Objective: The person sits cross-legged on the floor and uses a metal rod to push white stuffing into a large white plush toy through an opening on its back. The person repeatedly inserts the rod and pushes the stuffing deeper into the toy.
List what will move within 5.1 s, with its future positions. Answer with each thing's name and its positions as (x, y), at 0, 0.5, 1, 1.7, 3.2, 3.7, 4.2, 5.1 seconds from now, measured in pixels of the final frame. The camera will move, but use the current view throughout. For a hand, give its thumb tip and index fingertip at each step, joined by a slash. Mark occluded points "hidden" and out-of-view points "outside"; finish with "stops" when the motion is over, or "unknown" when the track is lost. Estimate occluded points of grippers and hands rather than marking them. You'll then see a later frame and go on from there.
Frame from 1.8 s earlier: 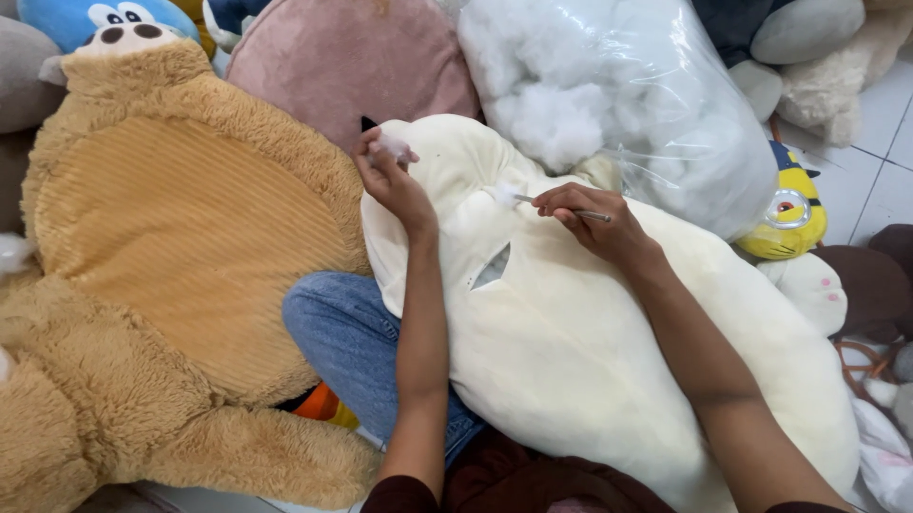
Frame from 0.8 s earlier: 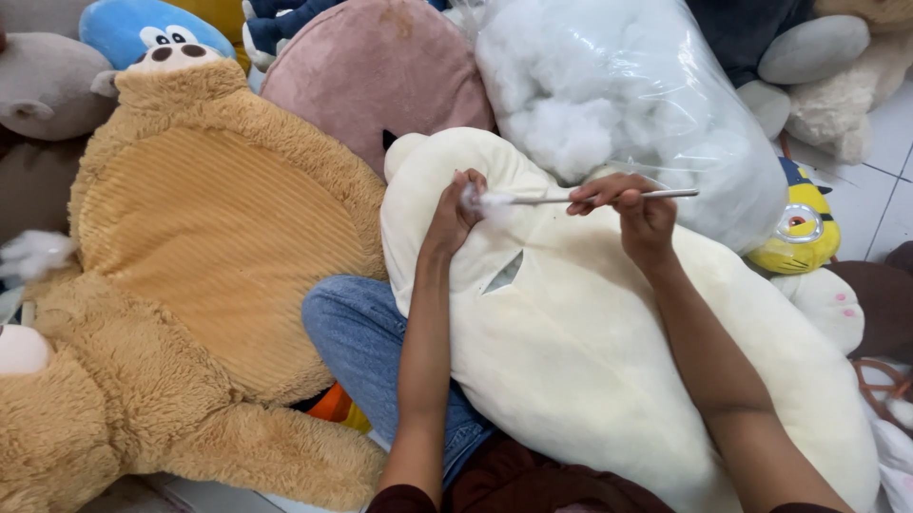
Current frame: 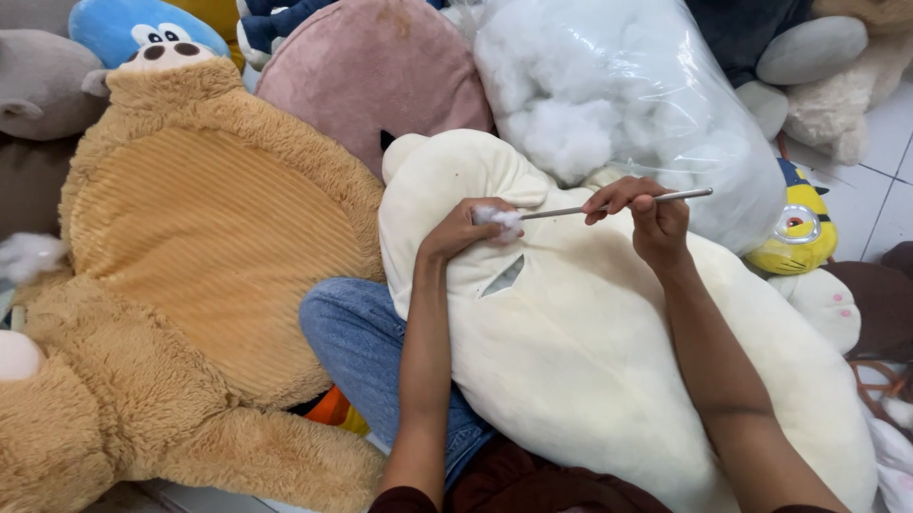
thin metal rod: (613, 205) (619, 227) (554, 276) (567, 251) (574, 269) (546, 273) (579, 266) (540, 270)
small tuft of white stuffing: (499, 221) (509, 238) (514, 285) hidden hidden hidden hidden hidden
left hand: (511, 232)/(519, 213) (520, 249)/(527, 236) (514, 298)/(517, 282) (542, 284)/(526, 300) (522, 299)/(519, 301) (508, 297)/(520, 295) (529, 287)/(522, 291) (479, 235)/(495, 222)
right hand: (648, 200)/(611, 210) (646, 226)/(612, 234) (538, 283)/(546, 283) (561, 255)/(564, 254) (565, 270)/(566, 273) (537, 282)/(540, 280) (566, 256)/(586, 272) (530, 279)/(544, 277)

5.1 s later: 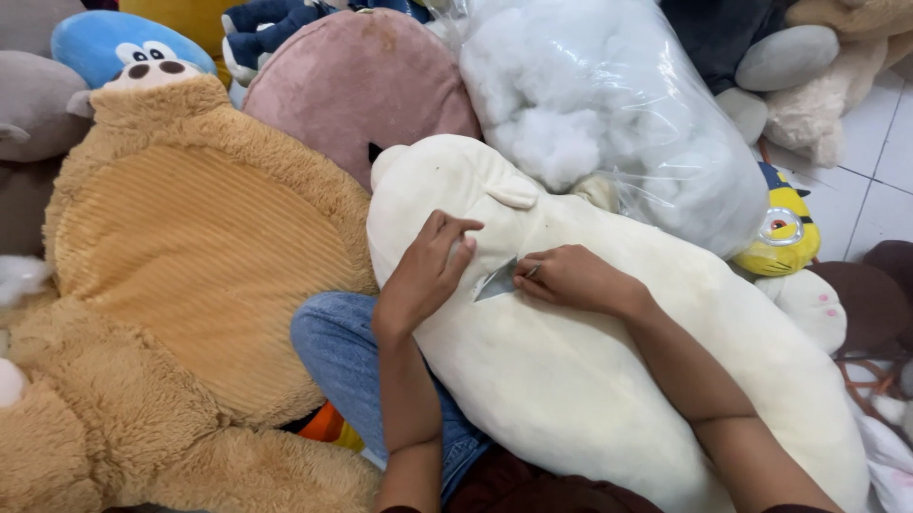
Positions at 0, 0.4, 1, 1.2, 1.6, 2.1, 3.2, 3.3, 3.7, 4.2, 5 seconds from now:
thin metal rod: (529, 272) (581, 225) (561, 220) (560, 217) (563, 219) (563, 222) (542, 235) (539, 239) (541, 217) (566, 224) (553, 229)
left hand: (468, 239)/(484, 225) (492, 203)/(489, 169) (482, 222)/(501, 188) (476, 219)/(498, 184) (481, 213)/(487, 176) (482, 202)/(488, 180) (486, 210)/(486, 184) (488, 205)/(488, 181) (475, 189)/(474, 177) (487, 198)/(491, 186) (493, 208)/(493, 187)
right hand: (520, 281)/(534, 280) (598, 225)/(573, 231) (571, 219)/(556, 226) (566, 217)/(551, 220) (578, 217)/(555, 224) (571, 228)/(552, 228) (538, 247)/(531, 243) (533, 251)/(529, 245) (548, 236)/(534, 230) (568, 232)/(555, 228) (548, 240)/(538, 232)

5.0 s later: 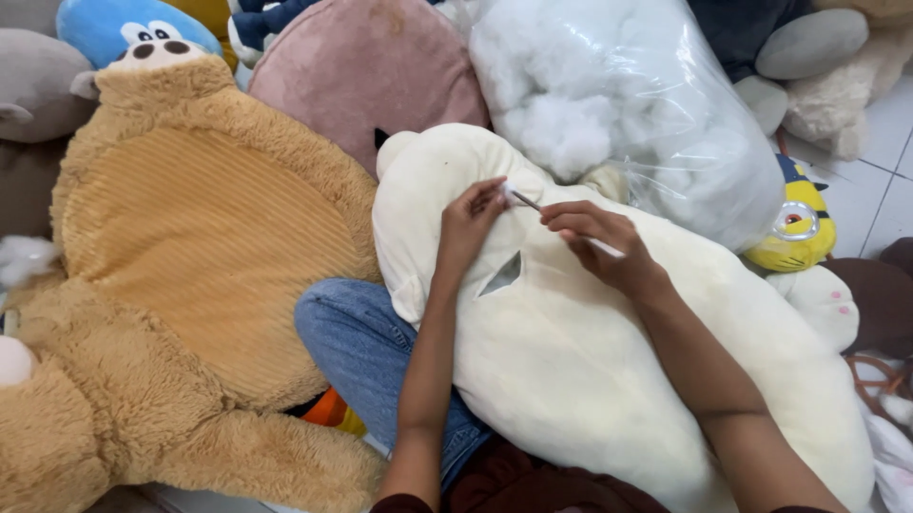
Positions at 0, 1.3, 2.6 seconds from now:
thin metal rod: (565, 224) hidden (586, 162)
left hand: (502, 200)/(502, 178) (561, 281)/(530, 277) (550, 256)/(519, 251)
right hand: (560, 235)/(549, 227) (510, 249)/(551, 265) (591, 159)/(581, 160)

